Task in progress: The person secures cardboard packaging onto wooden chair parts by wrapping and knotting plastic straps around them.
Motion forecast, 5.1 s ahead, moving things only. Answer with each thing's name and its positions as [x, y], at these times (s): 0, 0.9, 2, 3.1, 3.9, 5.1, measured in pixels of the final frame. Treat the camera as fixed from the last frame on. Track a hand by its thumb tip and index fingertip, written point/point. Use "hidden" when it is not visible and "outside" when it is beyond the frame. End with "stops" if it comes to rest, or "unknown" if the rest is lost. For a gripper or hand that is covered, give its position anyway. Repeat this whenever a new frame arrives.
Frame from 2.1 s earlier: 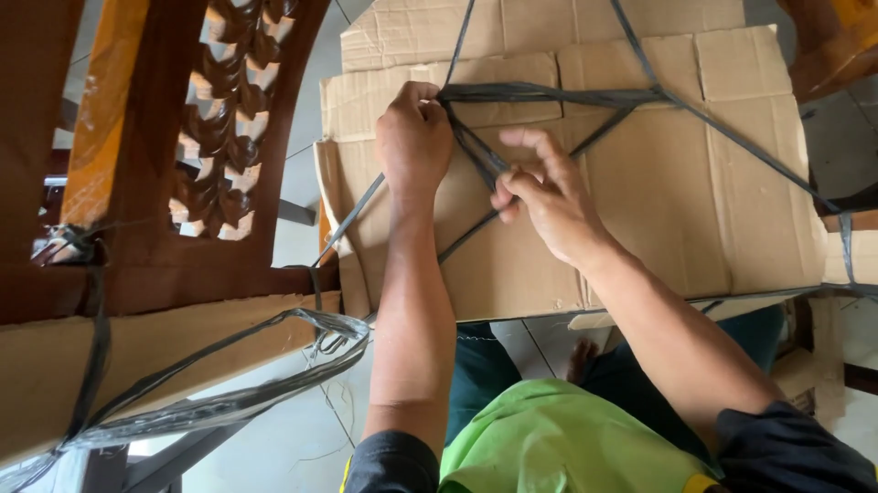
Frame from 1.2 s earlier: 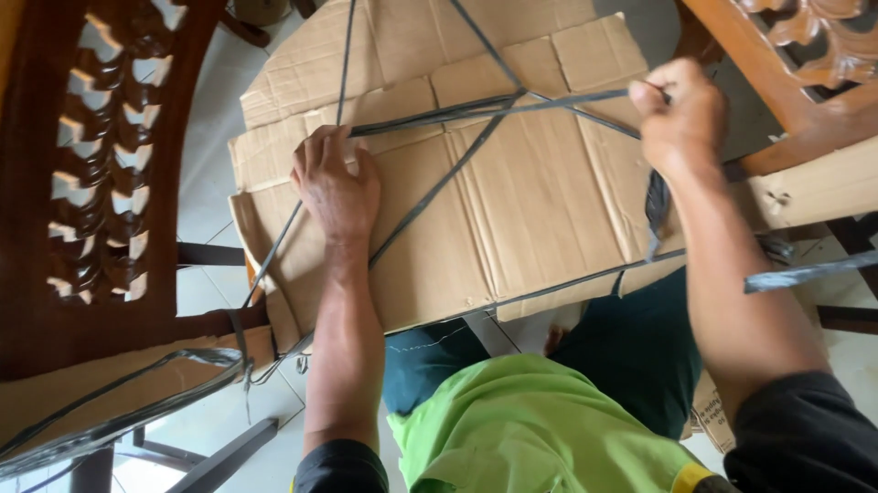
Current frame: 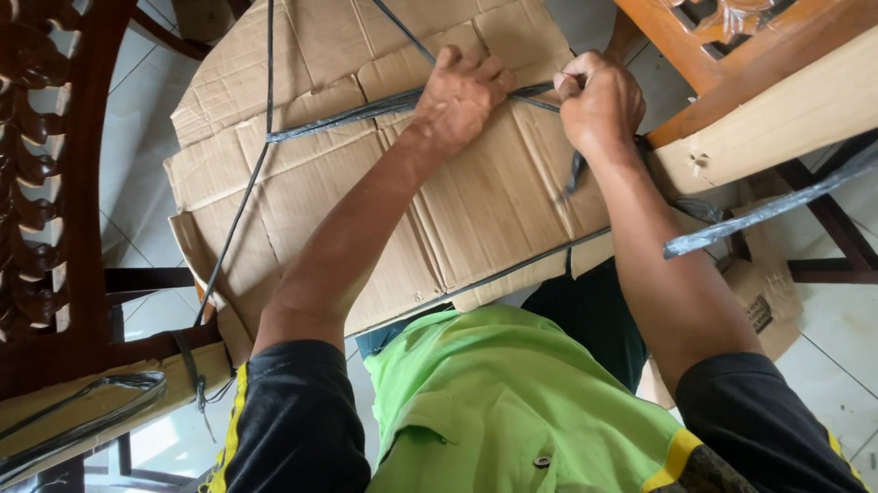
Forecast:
black plastic strap: [528, 90] [502, 100] [497, 151] [470, 199] [371, 165] [286, 145]
left hand: [489, 87]/[502, 85] [499, 96]/[497, 95] [508, 93]/[483, 101] [510, 101]/[499, 95] [297, 190]/[314, 193] [243, 124]/[265, 150]
right hand: [564, 77]/[564, 85] [530, 103]/[528, 113] [489, 213]/[511, 209] [455, 303]/[440, 295] [259, 242]/[272, 238] [334, 160]/[302, 144]

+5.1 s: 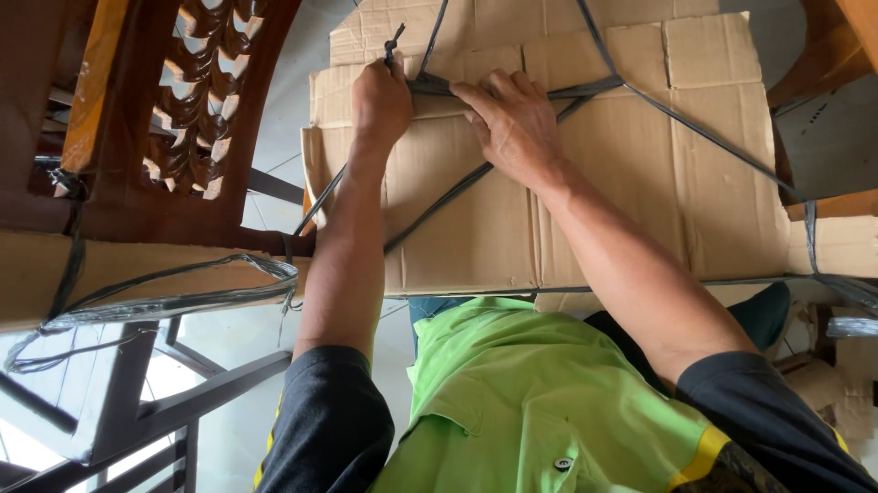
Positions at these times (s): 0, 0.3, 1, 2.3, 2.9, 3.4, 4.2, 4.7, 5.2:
black plastic strap: [432, 85] [412, 89] [409, 84] [406, 97] [396, 112] [399, 110] [400, 109] [400, 110] [423, 99]
left hand: [397, 53]/[403, 85] [392, 55]/[402, 93] [402, 102]/[396, 67] [392, 103]/[387, 117] [376, 113]/[376, 133] [392, 122]/[375, 147] [381, 122]/[374, 138] [395, 127]/[381, 141] [402, 129]/[384, 117]
right hand: [475, 113]/[456, 88] [435, 104]/[413, 74] [413, 79]/[417, 94] [414, 99]/[408, 94] [406, 106]/[409, 97] [408, 106]/[409, 100] [413, 106]/[409, 98] [418, 107]/[411, 95] [446, 88]/[445, 62]

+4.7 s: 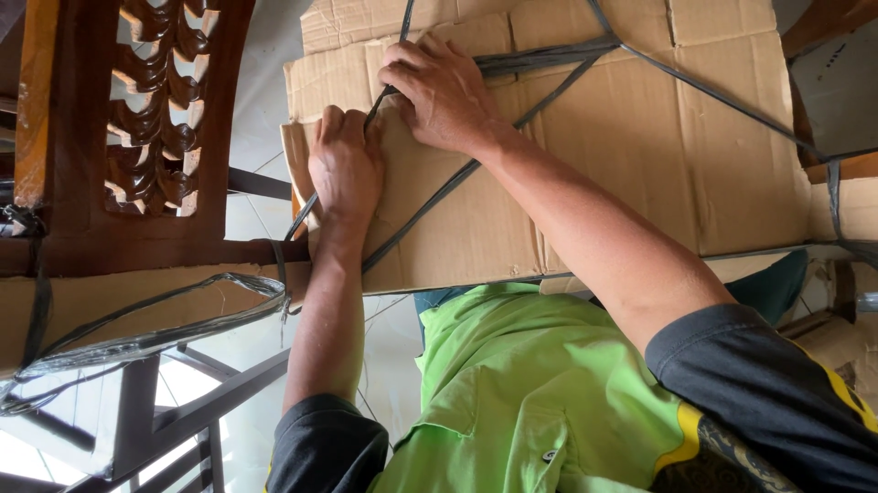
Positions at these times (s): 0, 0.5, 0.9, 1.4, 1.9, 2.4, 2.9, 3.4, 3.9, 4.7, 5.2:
black plastic strap: [381, 99] [404, 86] [489, 53] stops
long creased cardboard piece with olive edge: hidden hidden hidden hidden hidden hidden [738, 301] [738, 301] [738, 301] [738, 301] [759, 282]
left hand: [376, 119]/[363, 136] [383, 122]/[364, 109] [399, 122]/[327, 77] [488, 252]/[449, 191] [507, 285]/[499, 211] [506, 280]/[497, 207] [507, 284]/[489, 206] [507, 287]/[487, 209] [511, 287]/[484, 209] [507, 281]/[480, 203] [519, 287]/[489, 208]
right hand: [398, 95]/[390, 84] [424, 74]/[421, 46] [628, 89]/[633, 57] [637, 186]/[633, 161] [596, 267]/[608, 223] [584, 266]/[598, 219] [586, 260]/[609, 207] [597, 260]/[615, 206] [654, 298]/[648, 277] [755, 426]/[777, 473] [770, 406]/[748, 399]

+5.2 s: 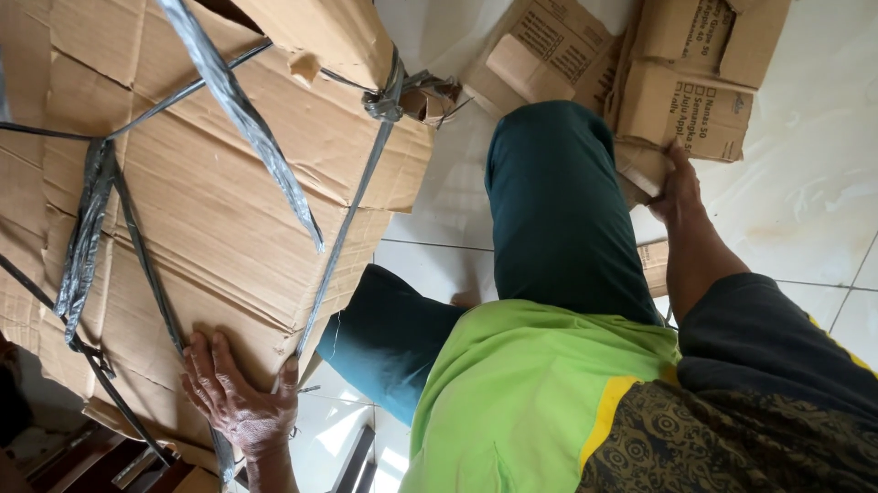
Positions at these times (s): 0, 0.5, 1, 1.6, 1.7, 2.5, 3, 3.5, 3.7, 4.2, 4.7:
folded printed cardboard piece with flaps: [697, 71] [674, 72] [668, 60] [708, 42] [743, 46] outside [444, 392] outside outside stops
long creased cardboard piece with olive edge: [549, 58] [525, 57] [525, 65] [568, 106] [581, 124] [571, 351] [272, 472] outside [43, 335] stops
left hand: [293, 363]/[216, 335] [294, 364]/[217, 339] [296, 365]/[217, 337] [279, 369]/[201, 335] [277, 374]/[194, 340] [248, 473]/[275, 420] outside unknown
right hand: [676, 138]/[664, 143] [628, 136]/[630, 136] [624, 112]/[626, 115] [658, 117]/[664, 115] [678, 111]/[681, 110] outside outside unknown

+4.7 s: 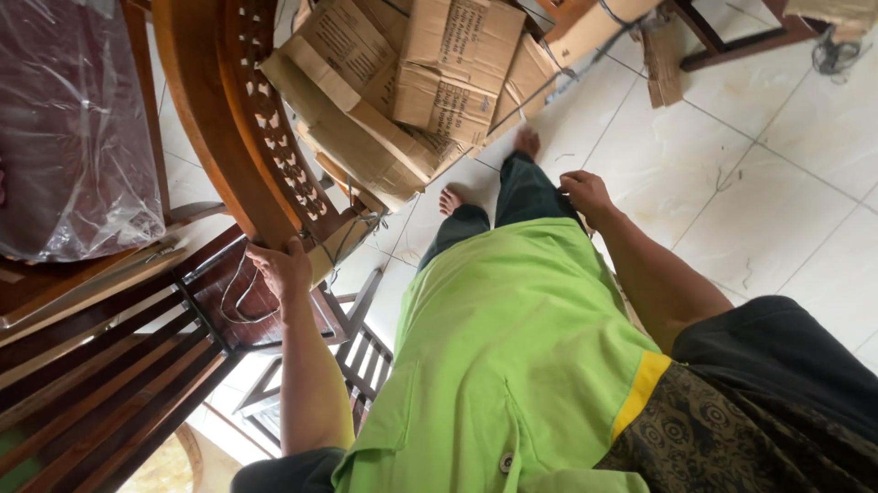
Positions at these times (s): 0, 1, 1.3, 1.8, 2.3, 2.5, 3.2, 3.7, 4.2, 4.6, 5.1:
folded printed cardboard piece with flaps: [457, 68] [426, 37] [425, 18] [434, 49] [405, 38] outside [462, 34] [460, 24] outside outside outside
left hand: [295, 242]/[243, 241] [495, 295]/[490, 300] [444, 234]/[436, 240] [482, 296]/[455, 290] [483, 277]/[482, 282] [429, 231]/[433, 233] [452, 181]/[443, 132] [491, 184]/[510, 151] [537, 68]/[522, 78] outside outside
right hand: [562, 177]/[564, 173] outside outside outside [406, 6]/[398, 1] outside outside outside outside outside outside

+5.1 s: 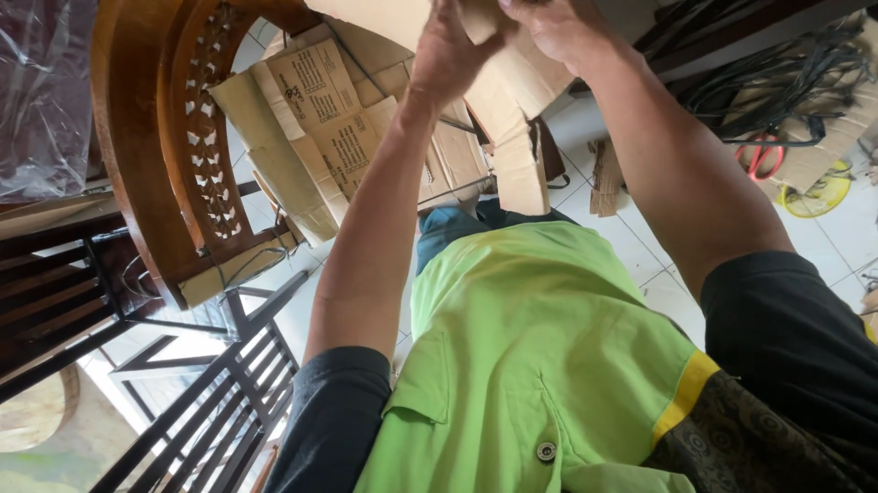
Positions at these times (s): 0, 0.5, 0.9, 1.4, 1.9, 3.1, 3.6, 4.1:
folded printed cardboard piece with flaps: [494, 62] [469, 49] [474, 60] [466, 76] [455, 57] [447, 15] [458, 42] [477, 36]
left hand: [514, 33]/outside outside outside [453, 14]/[442, 13] [479, 44]/[472, 48] [539, 46]/outside [513, 47]/[443, 30] [500, 25]/[437, 11]
right hand: [499, 2]/outside [527, 133]/[512, 129] [541, 112]/[542, 111] [558, 103]/[554, 105] [515, 0]/[497, 9] outside [557, 17]/[548, 1] [561, 89]/[582, 104]

